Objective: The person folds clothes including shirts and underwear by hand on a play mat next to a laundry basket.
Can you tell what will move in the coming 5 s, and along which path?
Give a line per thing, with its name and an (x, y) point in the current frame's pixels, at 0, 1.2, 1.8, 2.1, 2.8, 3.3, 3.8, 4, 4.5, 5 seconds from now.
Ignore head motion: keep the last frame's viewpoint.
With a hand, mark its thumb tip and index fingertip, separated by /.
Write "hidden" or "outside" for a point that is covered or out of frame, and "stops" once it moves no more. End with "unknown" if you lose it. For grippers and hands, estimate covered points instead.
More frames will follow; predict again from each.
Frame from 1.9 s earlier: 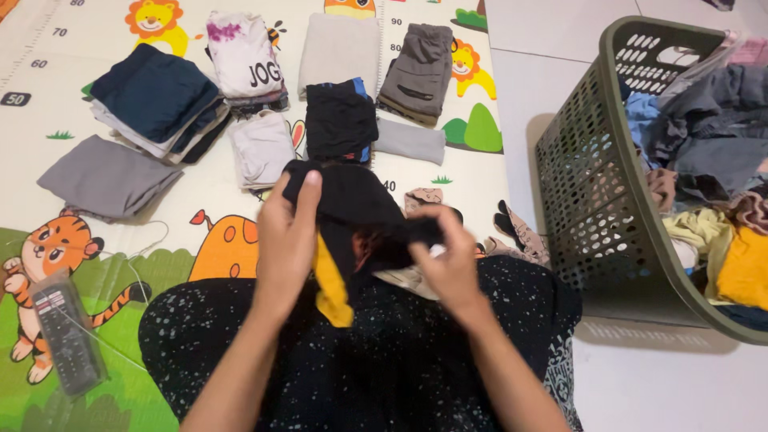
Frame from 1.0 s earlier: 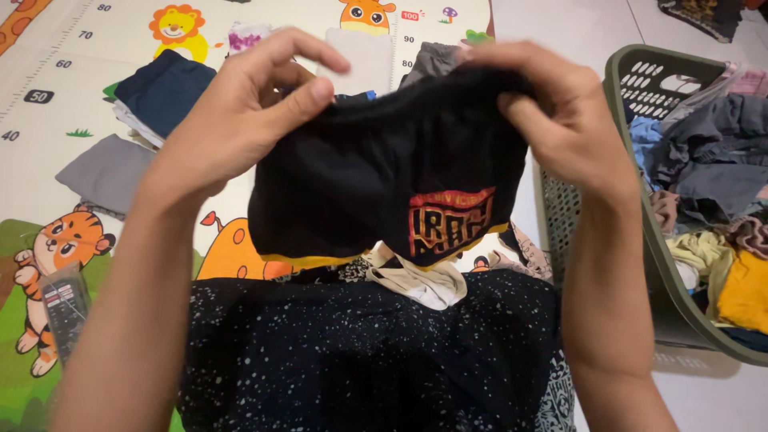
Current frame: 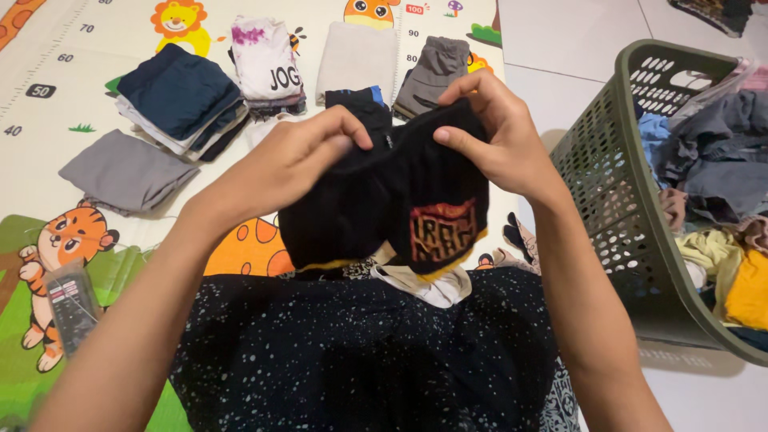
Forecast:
black shorts with yellow trim: (386, 198) (312, 217) (209, 264) (248, 366) (236, 339) (228, 342) (227, 339) (237, 336) (327, 313) (368, 291)
left hand: (340, 168)/(364, 145) (314, 183)/(325, 150) (212, 394)/(243, 308) outside/(320, 423) (216, 338)/(168, 324) (230, 391)/(192, 369) (165, 395)/(216, 397) (146, 365)/(237, 334) (313, 301)/(311, 271) (350, 277)/(352, 268)
right hand: (437, 136)/(446, 107) (342, 209)/(334, 189) (264, 276)/(260, 259) (326, 380)/(307, 380) (264, 331)/(265, 292) (227, 388)/(206, 328) (250, 389)/(206, 320) (286, 359)/(220, 333) (376, 361)/(314, 347) (391, 278)/(375, 279)

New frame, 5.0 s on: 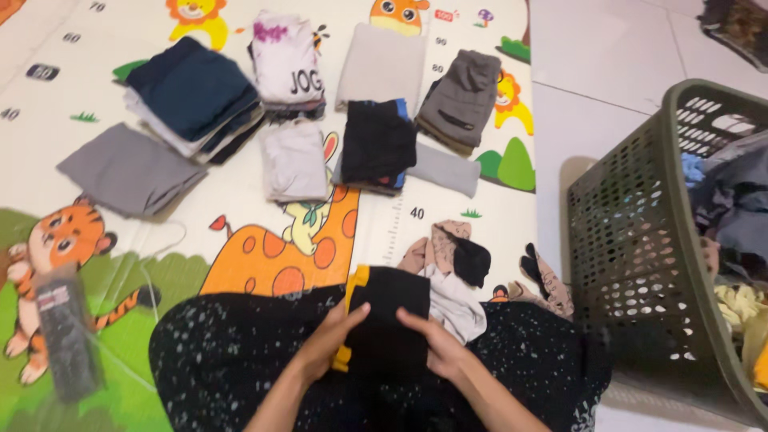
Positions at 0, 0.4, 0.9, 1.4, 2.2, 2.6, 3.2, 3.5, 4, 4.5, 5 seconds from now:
black shorts with yellow trim: (384, 322) (399, 297) (414, 213) (376, 144) (366, 140) (385, 146) stops
white sleeveless undershirt: (456, 305) (456, 305) (456, 305) (456, 305) (456, 305) (456, 305) (433, 295) (445, 274) (443, 322) (430, 322) (432, 325)
left hand: (367, 307)/(367, 292) (356, 267)/(378, 286) (354, 227)/(377, 241) (355, 231)/(375, 240) (352, 226)/(371, 233) (351, 228)/(365, 233) (347, 256)/(357, 259) (360, 253)/(370, 251) (405, 263)/(417, 258) (421, 260)/(429, 263) (442, 274)/(429, 271)
right hand: (408, 309)/(390, 307) (413, 302)/(403, 295) (428, 221)/(420, 216) (390, 157)/(390, 147) (362, 149)/(368, 124) (432, 190)/(432, 179) (450, 292)/(458, 287) (473, 271)/(471, 269) (462, 321)/(479, 300) (461, 314)/(457, 281) (438, 289)/(434, 272)

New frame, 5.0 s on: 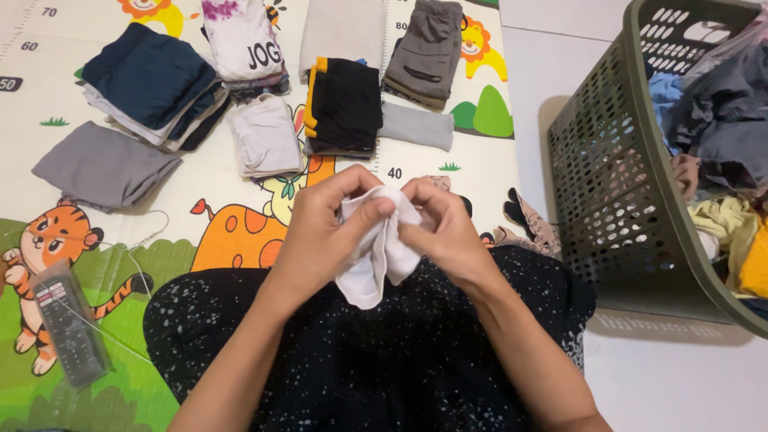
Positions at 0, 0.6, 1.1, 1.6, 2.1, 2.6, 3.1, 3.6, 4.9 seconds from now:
white sleeveless undershirt: (378, 246) (366, 191) (338, 187) (225, 255) (248, 374) (242, 316) (239, 316) (304, 235) (312, 210)
left hand: (390, 201)/(381, 204) (312, 149)/(305, 152) (250, 173)/(257, 158) (71, 354)/(82, 321) outside (163, 306)/(149, 307) (204, 381)/(198, 363) (238, 206)/(236, 224) (224, 218)/(253, 217)
right hand: (399, 226)/(394, 211) (462, 175)/(450, 161) (456, 110)/(429, 105) (401, 226)/(374, 219) (381, 343)/(374, 334) (305, 258)/(306, 252) (321, 306)/(317, 297) (366, 188)/(363, 192) (319, 187)/(312, 189)

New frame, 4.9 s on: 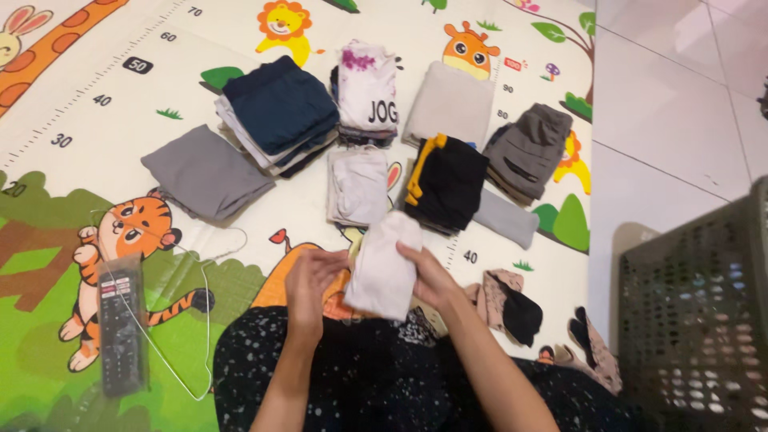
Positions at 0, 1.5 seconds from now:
white sleeveless undershirt: (384, 266) (354, 175)
left hand: (308, 256)/(333, 261) (311, 237)/(327, 242)
right hand: (398, 245)/(386, 242) (356, 236)/(359, 210)

